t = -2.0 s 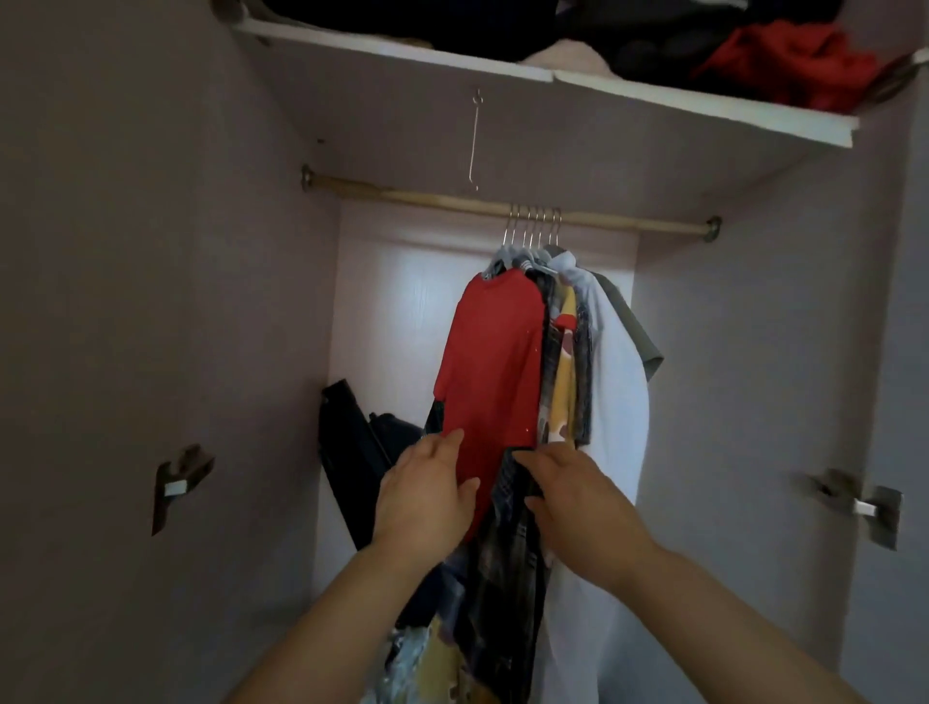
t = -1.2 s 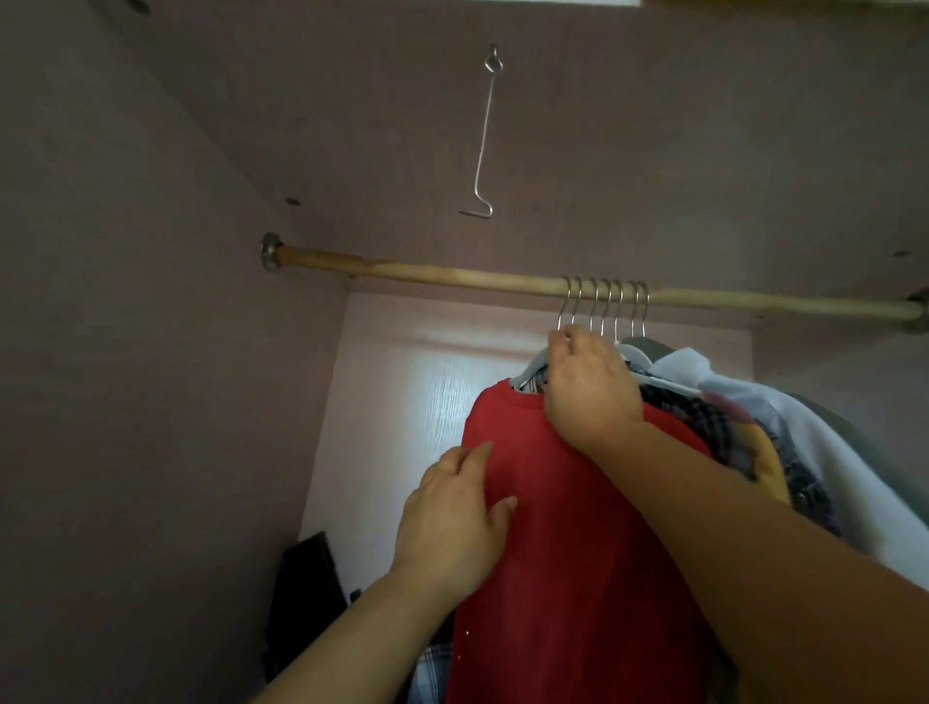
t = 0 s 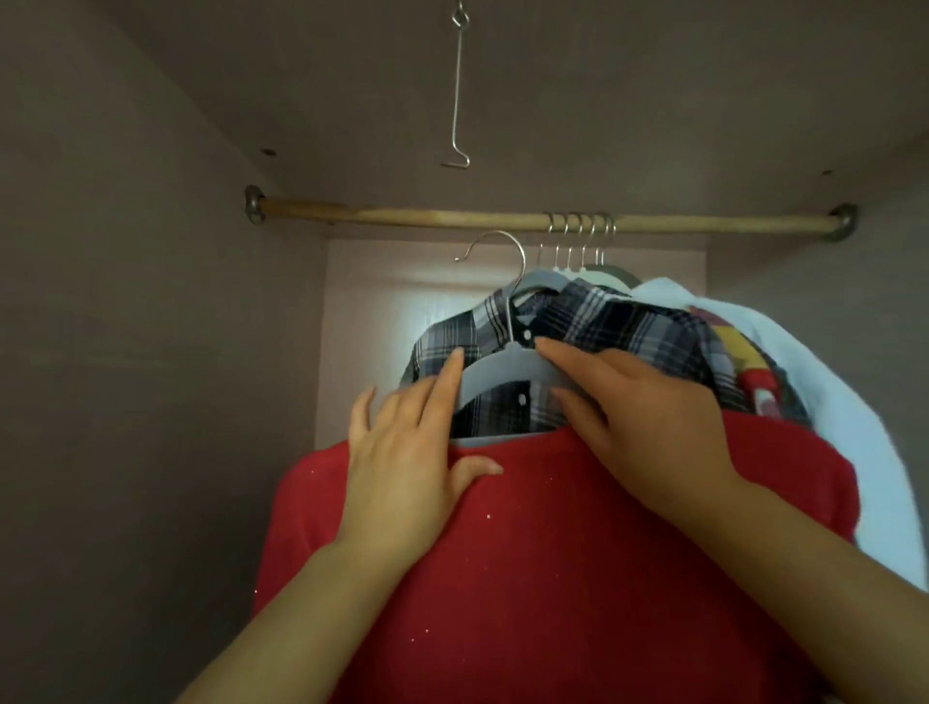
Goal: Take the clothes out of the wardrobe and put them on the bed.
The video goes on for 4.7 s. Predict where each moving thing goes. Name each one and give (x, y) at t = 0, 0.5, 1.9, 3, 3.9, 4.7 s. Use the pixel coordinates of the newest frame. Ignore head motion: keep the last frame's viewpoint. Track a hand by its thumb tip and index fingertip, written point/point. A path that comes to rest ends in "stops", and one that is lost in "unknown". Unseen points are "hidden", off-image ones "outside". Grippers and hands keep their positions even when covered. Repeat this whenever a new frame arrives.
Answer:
left hand: (506, 458)/(451, 350) outside unknown

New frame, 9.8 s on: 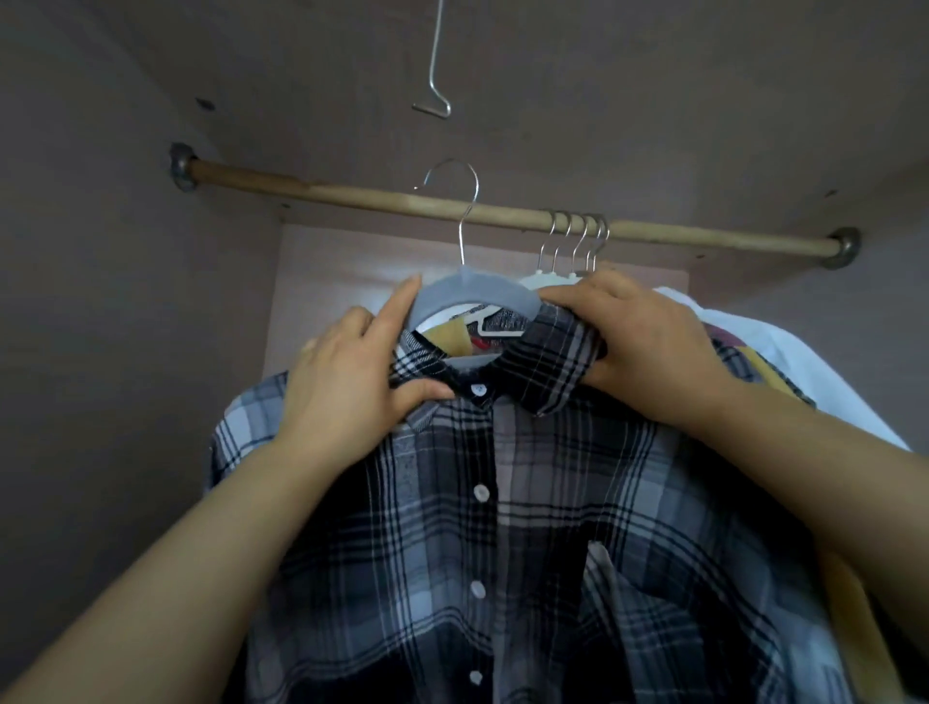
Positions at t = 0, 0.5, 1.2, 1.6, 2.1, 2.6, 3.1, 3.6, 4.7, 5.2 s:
black and white plaid shirt on hanger: (501, 573) outside hidden hidden hidden hidden hidden hidden hidden hidden
left hand: (457, 385)/(409, 263) (528, 697)/(459, 448) unknown
right hand: (549, 352)/(531, 284) outside/(643, 476) unknown

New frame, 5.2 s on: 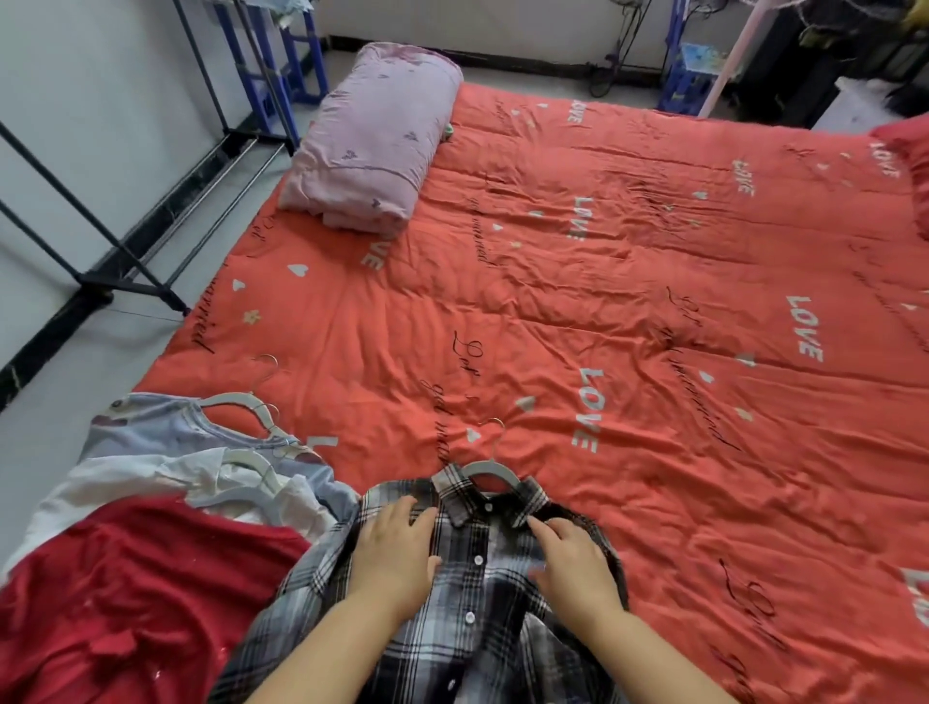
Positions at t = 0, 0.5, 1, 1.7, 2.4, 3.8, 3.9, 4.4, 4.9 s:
black and white plaid shirt on hanger: (467, 610) (389, 672) stops
left hand: (442, 539)/(435, 487) (361, 614)/(347, 544) unknown
right hand: (527, 558)/(530, 502) (436, 629)/(437, 544) outside unknown

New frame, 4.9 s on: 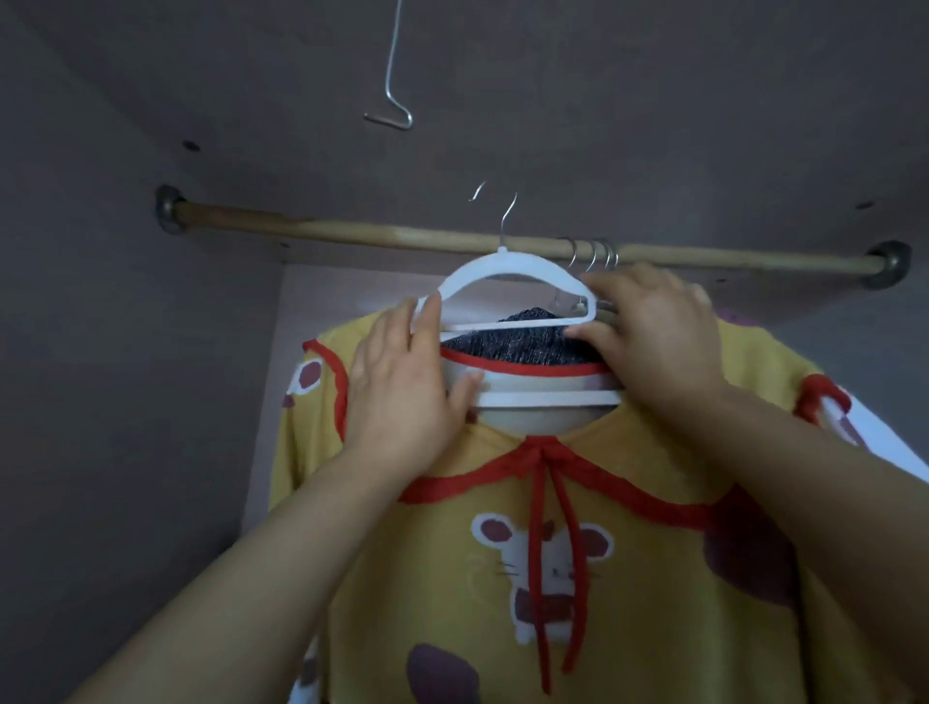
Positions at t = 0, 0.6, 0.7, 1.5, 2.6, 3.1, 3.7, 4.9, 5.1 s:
yellow dress with red trim on hanger: (544, 566) outside outside hidden hidden hidden hidden hidden hidden
left hand: (476, 357)/(428, 279) (446, 690)/(394, 551) outside/(408, 601) unknown
right hand: (567, 323)/(579, 281) (612, 658)/(594, 565) outside/(632, 627) unknown

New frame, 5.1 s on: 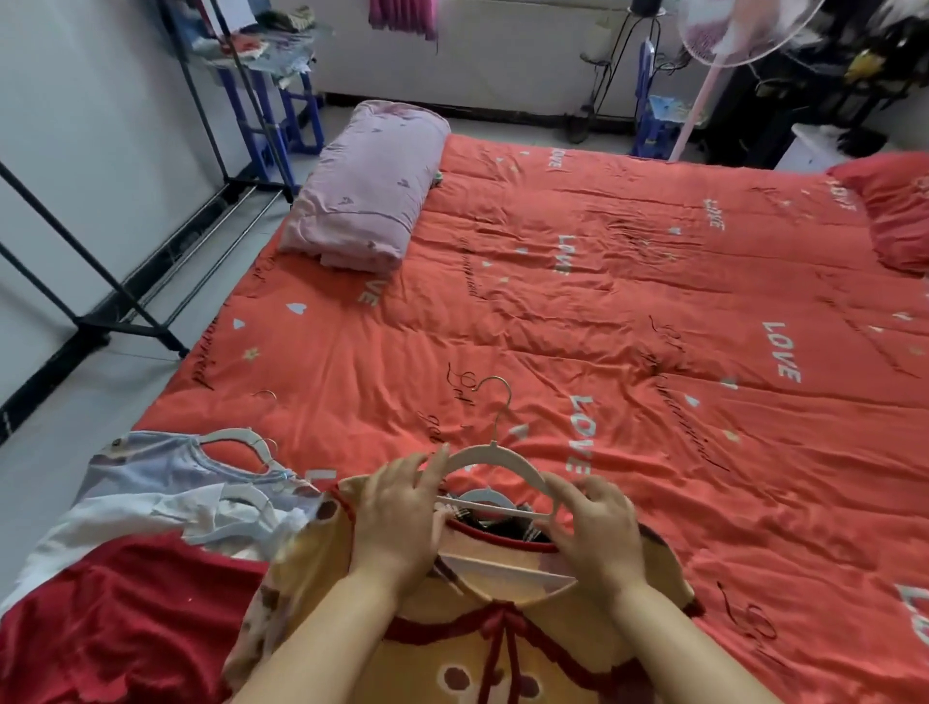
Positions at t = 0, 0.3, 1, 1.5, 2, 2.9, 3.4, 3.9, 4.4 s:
yellow dress with red trim on hanger: (486, 646) (470, 660) outside hidden hidden hidden hidden hidden hidden
left hand: (444, 534)/(441, 459) (444, 554)/(443, 495) outside unknown
right hand: (536, 515)/(540, 463) (515, 556)/(522, 515) outside/(252, 676) unknown

